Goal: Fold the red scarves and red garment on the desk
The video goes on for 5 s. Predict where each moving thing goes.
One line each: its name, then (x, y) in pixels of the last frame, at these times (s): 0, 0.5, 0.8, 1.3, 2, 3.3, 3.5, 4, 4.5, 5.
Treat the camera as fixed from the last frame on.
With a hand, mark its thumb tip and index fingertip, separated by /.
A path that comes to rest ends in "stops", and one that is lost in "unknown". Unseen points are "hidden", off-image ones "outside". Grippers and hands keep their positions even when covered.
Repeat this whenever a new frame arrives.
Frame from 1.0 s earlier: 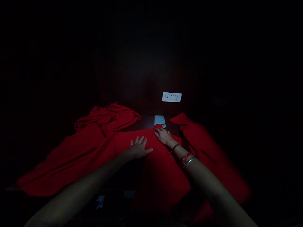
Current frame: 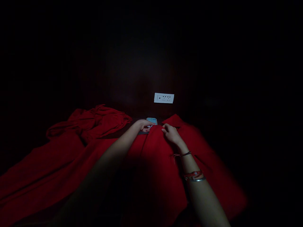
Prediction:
long red scarf: (149, 154) (151, 153) (148, 155) (148, 159) (142, 157) (143, 160) (143, 160) (143, 160) (137, 159) (138, 160)
right hand: (163, 129)/(162, 129) (168, 132)/(166, 129) (152, 143)/(153, 134) (153, 148)/(146, 148) (147, 145)/(149, 134) (154, 160)/(155, 146) (156, 161)/(157, 149) (152, 163)/(154, 150) unknown

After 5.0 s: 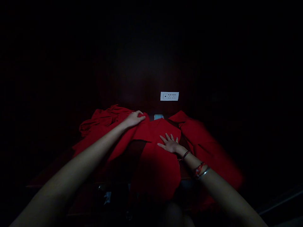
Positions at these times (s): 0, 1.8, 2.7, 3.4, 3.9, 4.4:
long red scarf: (151, 145) (166, 143) (158, 144) (155, 143) (156, 143) (160, 143)
left hand: (142, 118)/(140, 115) (155, 128)/(155, 122) (147, 131)/(146, 127) unknown
right hand: (158, 144)/(161, 136) (212, 118)/(215, 109) (167, 130)/(165, 126) (177, 130)/(174, 125) (173, 132)/(169, 124) (202, 127)/(198, 123)

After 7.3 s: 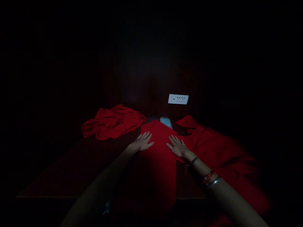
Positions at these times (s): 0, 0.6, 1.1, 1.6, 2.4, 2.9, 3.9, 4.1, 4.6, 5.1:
long red scarf: (160, 151) (160, 151) (161, 151) (162, 151) (162, 152) (162, 152) (166, 151) stops
left hand: (154, 143)/(151, 135) (152, 138)/(145, 131) (153, 139)/(143, 133) (153, 139)/(147, 132) (155, 144)/(156, 137) (154, 144)/(154, 136) (188, 162)/(193, 162) (186, 161)/(189, 161) (189, 163)/(191, 164) (187, 162)/(189, 165)

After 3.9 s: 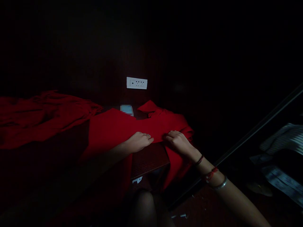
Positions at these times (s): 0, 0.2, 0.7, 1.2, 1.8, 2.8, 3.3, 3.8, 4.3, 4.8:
long red scarf: (124, 137) (124, 137) (125, 137) (124, 136) (125, 135) (116, 142) stops
left hand: (147, 142)/(151, 141) (145, 141)/(148, 141) (147, 143)/(149, 143) (145, 143)/(148, 144) (142, 143)/(146, 145) (113, 134)/(112, 124) (103, 130)/(94, 124) (99, 130)/(91, 126) (114, 143)/(109, 125) (112, 145)/(106, 125)
right hand: (166, 140)/(165, 140) (167, 137)/(167, 139) (165, 139)/(160, 136) (165, 144)/(163, 143) (184, 136)/(180, 135) (118, 134)/(121, 124) (132, 130)/(136, 123) (126, 128)/(131, 121) (141, 121)/(142, 121) (147, 116)/(148, 118)

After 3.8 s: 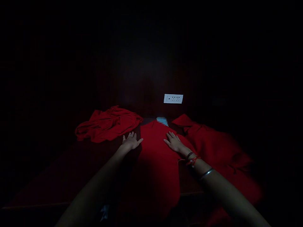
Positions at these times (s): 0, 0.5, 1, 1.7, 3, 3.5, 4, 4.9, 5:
long red scarf: (160, 151) (161, 152) (162, 151) (154, 155) stops
left hand: (142, 139)/(136, 134) (154, 153)/(150, 136) (153, 154)/(147, 135) (152, 146)/(150, 136) (143, 146)/(141, 138) (148, 152)/(146, 139) (148, 149)/(145, 138) (146, 154)/(141, 138) unknown
right hand: (164, 140)/(167, 134) (177, 136)/(177, 135) (184, 132)/(184, 133) (171, 149)/(170, 137) (181, 151)/(178, 139) (179, 150)/(177, 140) (169, 155)/(167, 146) (156, 162)/(156, 149) (159, 158)/(162, 147)

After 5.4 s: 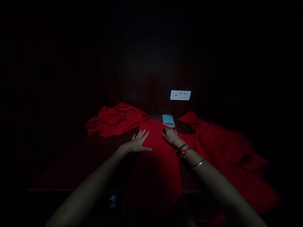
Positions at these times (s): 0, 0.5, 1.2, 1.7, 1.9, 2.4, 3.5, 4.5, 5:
left hand: (151, 150)/(148, 132) (152, 142)/(152, 133) (150, 143)/(148, 134) (142, 147)/(150, 134) (142, 146)/(152, 143) (148, 143)/(150, 144) (152, 152)/(146, 135) (145, 139)/(136, 132) (148, 132)/(147, 130)
right hand: (161, 133)/(163, 130) (173, 128)/(174, 129) (188, 132)/(187, 130) (163, 150)/(162, 135) (165, 159)/(161, 145) (179, 156)/(169, 153) (214, 147)/(210, 138) (162, 141)/(166, 137) (166, 140)/(167, 135)

